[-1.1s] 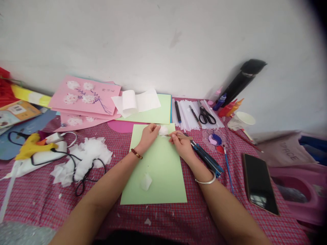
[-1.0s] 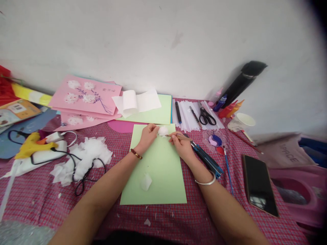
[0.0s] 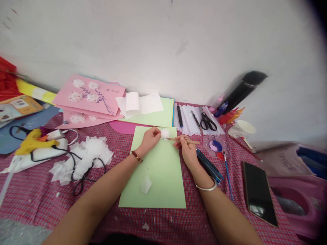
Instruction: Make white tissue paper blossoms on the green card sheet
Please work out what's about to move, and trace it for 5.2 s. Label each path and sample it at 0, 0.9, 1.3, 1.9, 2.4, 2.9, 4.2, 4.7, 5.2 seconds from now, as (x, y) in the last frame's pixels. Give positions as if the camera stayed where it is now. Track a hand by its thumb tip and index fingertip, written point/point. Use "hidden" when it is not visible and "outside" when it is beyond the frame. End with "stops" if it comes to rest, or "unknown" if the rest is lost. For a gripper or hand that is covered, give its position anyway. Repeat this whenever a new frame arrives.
wooden sculpting stick: (184, 141) (184, 142) (185, 141) (186, 140) (173, 146) (178, 146) (188, 141) (180, 143) (186, 142)
small white tissue piece: (146, 184) (146, 184) (149, 175) (155, 160) (161, 151) (166, 147) hidden hidden hidden
left hand: (160, 135)/(160, 136) (151, 169)/(158, 166) (144, 183)/(143, 184) (150, 161)/(149, 166) (156, 151)/(158, 154) (163, 154)/(161, 148) (163, 138)/(161, 140) (161, 132)/(160, 134) (157, 131)/(157, 133)
right hand: (181, 136)/(177, 139) (180, 136)/(177, 140) (181, 136)/(178, 139) (183, 136)/(178, 139) (165, 150)/(167, 148) (169, 146)/(172, 145) (184, 136)/(179, 139) (175, 141)/(172, 142) (184, 137)/(179, 140)

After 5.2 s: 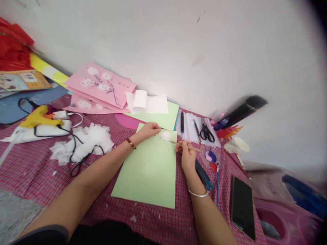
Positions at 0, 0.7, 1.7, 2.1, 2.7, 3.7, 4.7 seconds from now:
wooden sculpting stick: (186, 146) (185, 147) (178, 146) (179, 146) (179, 149) (168, 145) (184, 147)
left hand: (160, 131)/(159, 132) (147, 167)/(149, 168) (156, 133)/(160, 126) (155, 137)/(156, 138) (160, 138)/(163, 138) (160, 131)/(160, 131) (165, 144)/(171, 134)
right hand: (185, 142)/(179, 143) (181, 142)/(177, 145) (175, 146)/(171, 143) (175, 145)/(172, 142) (176, 147)/(172, 146) (167, 151)/(161, 148) (182, 144)/(179, 144)

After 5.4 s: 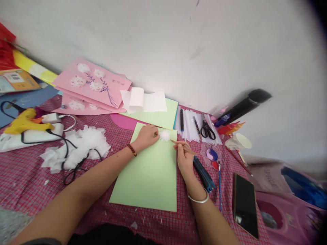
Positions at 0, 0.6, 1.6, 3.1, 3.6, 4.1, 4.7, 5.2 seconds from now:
wooden sculpting stick: (184, 148) (181, 142) (192, 179) (189, 176) (179, 175) (181, 176) (183, 177) (178, 176)
light green card sheet: (150, 167) (151, 168) (137, 205) (142, 192) stops
white tissue blossom: (165, 135) (163, 139) (154, 171) (158, 158) stops
left hand: (157, 135)/(157, 136) (149, 123)/(151, 124) (130, 243)/(131, 232) (148, 217)/(160, 213) (148, 212)/(160, 211) (148, 208)/(160, 210) (150, 218)/(159, 214) (148, 216)/(159, 214)
right hand: (180, 144)/(176, 144) (179, 137)/(177, 137) (188, 176)/(183, 174) (181, 174)/(175, 170) (174, 178)/(169, 169) (176, 176)/(170, 169) (178, 176)/(172, 169) (172, 173)/(167, 170)

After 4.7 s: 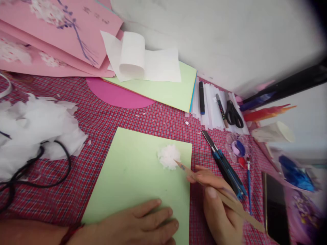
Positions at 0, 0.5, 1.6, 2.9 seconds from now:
wooden sculpting stick: (220, 195) (209, 191) (219, 187) (208, 222)
black power cord: (18, 178) (18, 178) (18, 178) (14, 173)
left hand: outside/(173, 242) outside outside outside
right hand: (206, 188)/(198, 178) (195, 183)/(187, 177) (216, 185)/(201, 173) (196, 219)/(192, 203)

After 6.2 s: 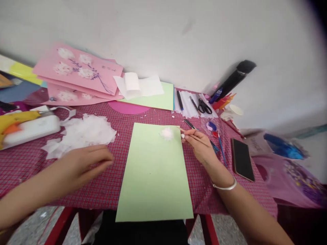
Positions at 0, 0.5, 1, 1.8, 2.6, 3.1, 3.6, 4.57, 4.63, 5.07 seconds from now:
wooden sculpting stick: (196, 139) (187, 143) (185, 146) (179, 149) (180, 150) (179, 153) (193, 142) (189, 140) (188, 140) (192, 138)
small white tissue piece: (183, 136) (176, 141) (172, 146) (170, 152) (168, 150) (168, 155) (167, 138) stops
left hand: (106, 165)/(108, 169) (178, 145)/(176, 145) (171, 146)/(171, 143) (166, 155)/(169, 157) (169, 148)/(166, 152) (169, 153)/(167, 154) (158, 145)/(158, 147) (155, 148)/(157, 148) stops
right hand: (185, 137)/(185, 135) (179, 143)/(178, 141) (176, 147)/(176, 145) (173, 152)/(174, 151) (172, 153)/(173, 151) (170, 155)/(172, 154) (190, 139)/(182, 139) (183, 139)/(179, 138) (182, 139)/(178, 139) (187, 136)/(183, 137)

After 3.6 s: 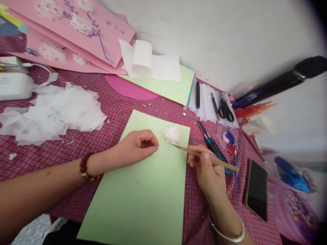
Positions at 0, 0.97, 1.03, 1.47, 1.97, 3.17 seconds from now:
wooden sculpting stick: (207, 157) (200, 152) (199, 152) (205, 150) (211, 156) (201, 151)
left hand: (156, 149)/(156, 151) (151, 150)/(155, 152) (151, 150)/(155, 152) (150, 149)/(154, 150) (154, 153)/(157, 155) (155, 147)/(160, 149)
right hand: (204, 152)/(191, 149) (192, 148)/(187, 146) (191, 147)/(186, 146) (199, 146)/(193, 145) (202, 150)/(196, 153) (191, 146)/(185, 144)

